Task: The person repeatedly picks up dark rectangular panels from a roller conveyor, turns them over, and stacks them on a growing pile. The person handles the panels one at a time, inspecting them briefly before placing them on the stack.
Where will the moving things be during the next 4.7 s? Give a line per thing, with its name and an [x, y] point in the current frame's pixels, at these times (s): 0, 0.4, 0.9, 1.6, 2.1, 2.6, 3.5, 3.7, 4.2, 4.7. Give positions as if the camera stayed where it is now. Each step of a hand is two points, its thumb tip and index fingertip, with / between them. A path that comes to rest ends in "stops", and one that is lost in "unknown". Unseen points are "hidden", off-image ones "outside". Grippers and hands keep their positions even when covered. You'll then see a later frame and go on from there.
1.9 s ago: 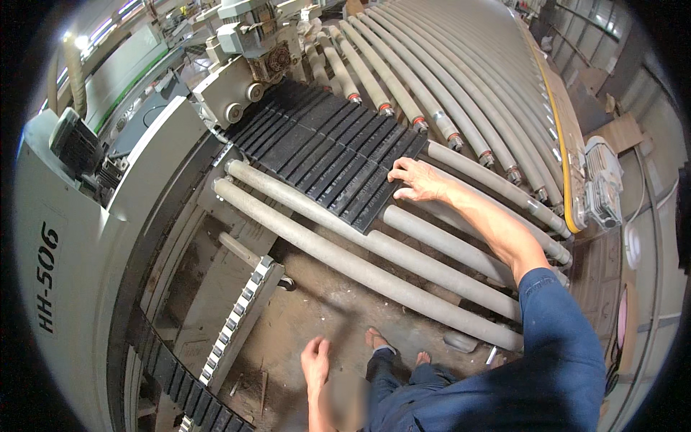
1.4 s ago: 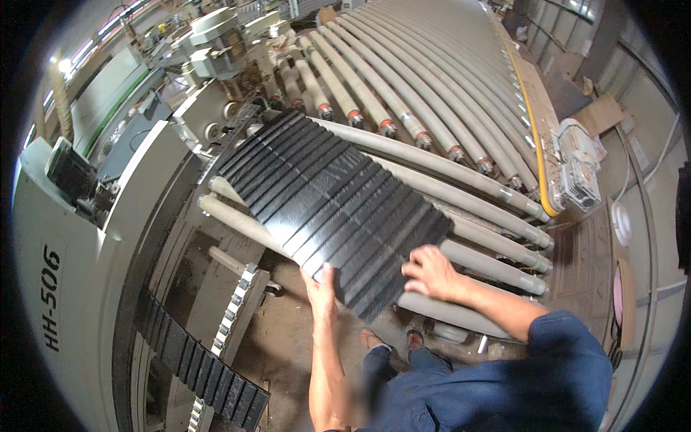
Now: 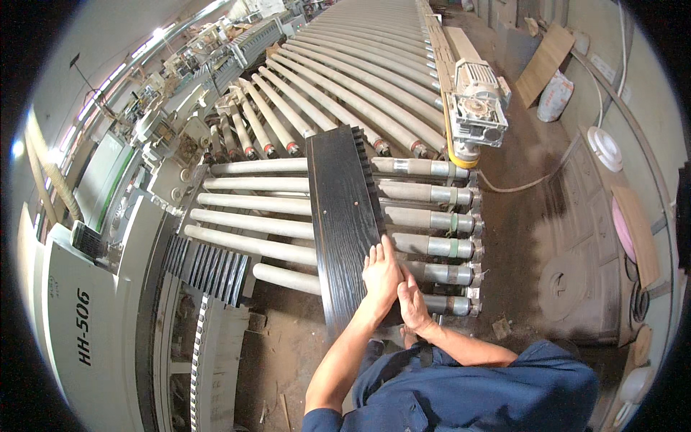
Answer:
black grooved panel: [368, 194] [372, 194] [322, 196] hidden hidden hidden hidden hidden hidden hidden
black grooved panel: [342, 221] [346, 222] [359, 221] [342, 227] [352, 222] [362, 197] [362, 197] hidden hidden hidden
black grooved panel: [207, 268] [207, 268] [207, 268] [207, 268] [202, 216] [199, 233] [297, 221] [325, 222] [330, 226] [320, 239]
left hand: [395, 262]/[379, 236] [346, 285]/[325, 270] [351, 280]/[333, 267] [317, 322]/[317, 319] [318, 324]/[312, 316] [270, 310]/[273, 304] [291, 346]/[285, 328] [299, 336]/[297, 322] [311, 333]/[316, 329] [324, 320]/[330, 317]
right hand: [402, 285]/[402, 264] [384, 303]/[397, 277] [394, 297]/[406, 269] [371, 304]/[377, 273] [278, 231]/[270, 216] [272, 271]/[269, 262] [323, 229]/[346, 207] [344, 235]/[366, 209] [349, 234]/[368, 216] [355, 221]/[370, 206]

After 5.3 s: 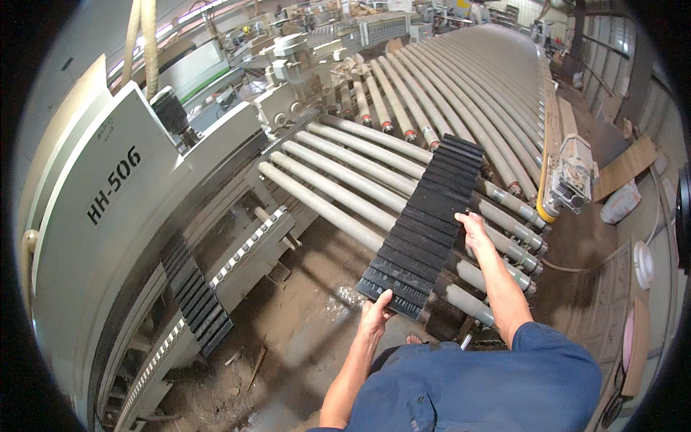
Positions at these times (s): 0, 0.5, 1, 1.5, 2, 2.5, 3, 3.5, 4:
black grooved panel: [429, 225] [434, 221] [441, 222] [443, 225] [437, 228] stops
black grooved panel: [194, 294] [194, 294] [194, 294] [194, 294] [194, 294] [317, 145] [314, 148] [322, 207] [339, 205]
left hand: [395, 290]/[396, 287] [390, 301]/[392, 301] [380, 301]/[381, 302] [385, 347]/[392, 349] [408, 363]/[405, 360] [359, 374]/[352, 373] [340, 370]/[342, 370] [291, 289]/[300, 275] [313, 296]/[319, 264]
right hand: [465, 213]/[463, 209] [413, 200]/[418, 188] [405, 205]/[422, 209] [412, 202]/[424, 208] [376, 213]/[381, 211] [367, 195]/[362, 178] [364, 199]/[364, 191] [310, 280]/[317, 270] [360, 175]/[349, 186]

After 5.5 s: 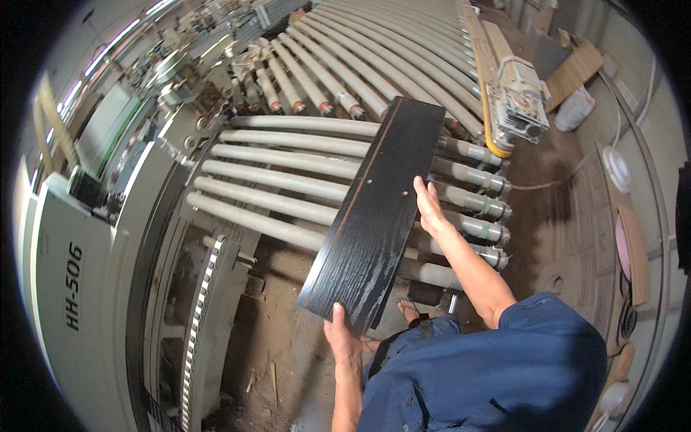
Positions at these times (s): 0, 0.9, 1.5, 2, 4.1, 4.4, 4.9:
black grooved panel: hidden hidden hidden hidden [406, 187] [427, 198] [416, 202]
black grooved panel: hidden hidden hidden hidden [412, 200] [432, 209] [421, 212]
black grooved panel: hidden hidden hidden hidden [420, 209] [441, 216] [428, 218]
black grooved panel: [378, 211] [319, 261] [315, 261] [302, 283] [506, 179] [513, 185] [509, 175]
left hand: [339, 305]/[336, 295] [351, 296]/[338, 289] [349, 296]/[340, 288] [350, 296]/[340, 292] [282, 306]/[274, 285] [299, 304]/[292, 289] [289, 304]/[272, 286]
right hand: [417, 178]/[423, 182] [416, 176]/[423, 176] [416, 175]/[428, 176] [417, 173]/[425, 173] [535, 179]/[524, 160] [531, 195]/[523, 172] [559, 172]/[538, 166]

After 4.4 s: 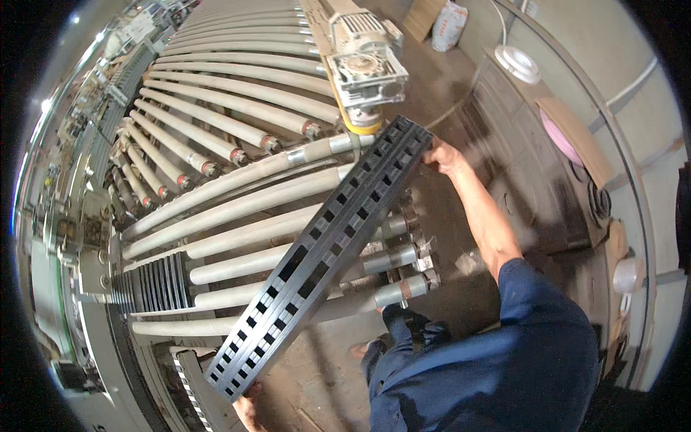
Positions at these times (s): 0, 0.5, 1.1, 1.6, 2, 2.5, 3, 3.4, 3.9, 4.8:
black grooved panel: [301, 238] [291, 251] [297, 229] [314, 389] outside hidden hidden hidden hidden hidden
black grooved panel: [312, 245] [301, 258] [306, 239] [325, 389] outside hidden hidden hidden hidden hidden
black grooved panel: [322, 253] [309, 264] [315, 249] [336, 389] outside hidden hidden hidden hidden hidden
black grooved panel: [333, 261] [322, 271] [329, 261] [364, 380] outside outside outside outside outside outside
left hand: [257, 386]/[245, 375] [250, 389]/[231, 379] [267, 370]/[222, 357] outside outside [619, 384]/[611, 380] [618, 400]/[616, 394] [622, 364]/[609, 366] [627, 374]/[614, 376] [640, 358]/[633, 356]
right hand: [423, 160]/[404, 136] [447, 116]/[421, 117] [440, 96]/[421, 102] [284, 233]/[278, 224] outside unknown

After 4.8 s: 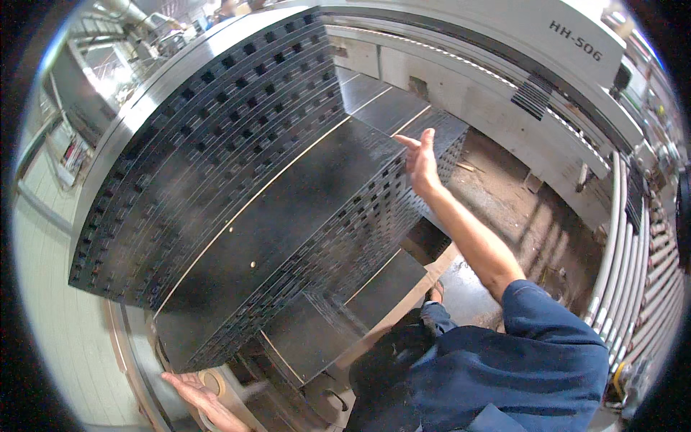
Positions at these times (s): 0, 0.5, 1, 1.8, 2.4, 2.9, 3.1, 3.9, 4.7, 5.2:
black grooved panel: [265, 238] [254, 237] [255, 239] [296, 204] hidden hidden hidden hidden hidden hidden
black grooved panel: [635, 205] [635, 205] [635, 205] [635, 205] [635, 205] [647, 212] [649, 211] [650, 252] [653, 259] [653, 259]
black grooved panel: [533, 95] [533, 95] [533, 95] [533, 95] [533, 95] [533, 95] [533, 95] [635, 195] [627, 202] [633, 187]
left hand: [165, 376]/[172, 367] [163, 356]/[168, 342] [162, 358]/[169, 344] [228, 359]/[204, 356] [527, 186]/[526, 184] [561, 194]/[559, 193] [572, 187]/[569, 188] [618, 217]/[624, 210] [610, 197]/[610, 189] [621, 192]/[623, 190]
right hand: [429, 128]/[396, 136] [409, 121]/[379, 142] [393, 123]/[377, 136] [466, 171]/[459, 173] [614, 254]/[614, 256] [635, 252]/[642, 250] [638, 252]/[642, 249] [606, 255]/[610, 260] [615, 227]/[616, 225] [618, 194]/[617, 202]

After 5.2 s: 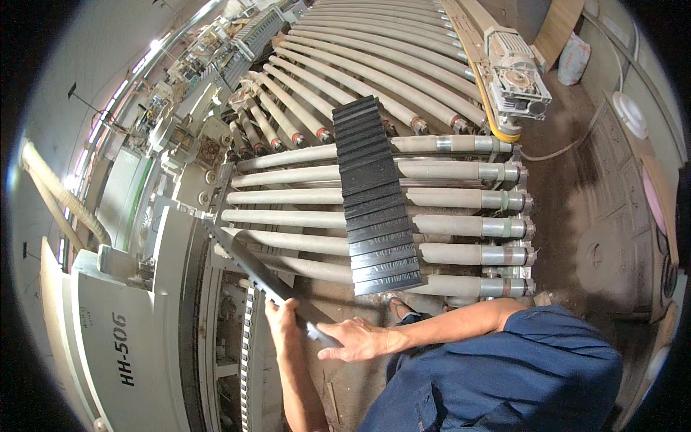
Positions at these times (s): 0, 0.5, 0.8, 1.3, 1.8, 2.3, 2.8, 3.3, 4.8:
black grooved panel: [270, 283] [324, 221] [371, 190] [380, 192] [376, 193] [371, 204] [363, 204] [376, 195] [397, 194]
left hand: [293, 300]/[283, 292] [307, 287]/[304, 261] [342, 227]/[345, 215] [368, 303]/[352, 264] [371, 299]/[358, 272] [359, 315]/[350, 291] [355, 316]/[345, 292] [361, 310]/[350, 288] [356, 368]/[350, 365]
right hand: [325, 350]/[328, 329] [365, 262]/[365, 263] [392, 208]/[401, 221] [413, 297]/[422, 248] [413, 291]/[417, 259] [413, 313]/[409, 286] [408, 312]/[405, 287] [412, 309]/[410, 282] [407, 319]/[413, 315]

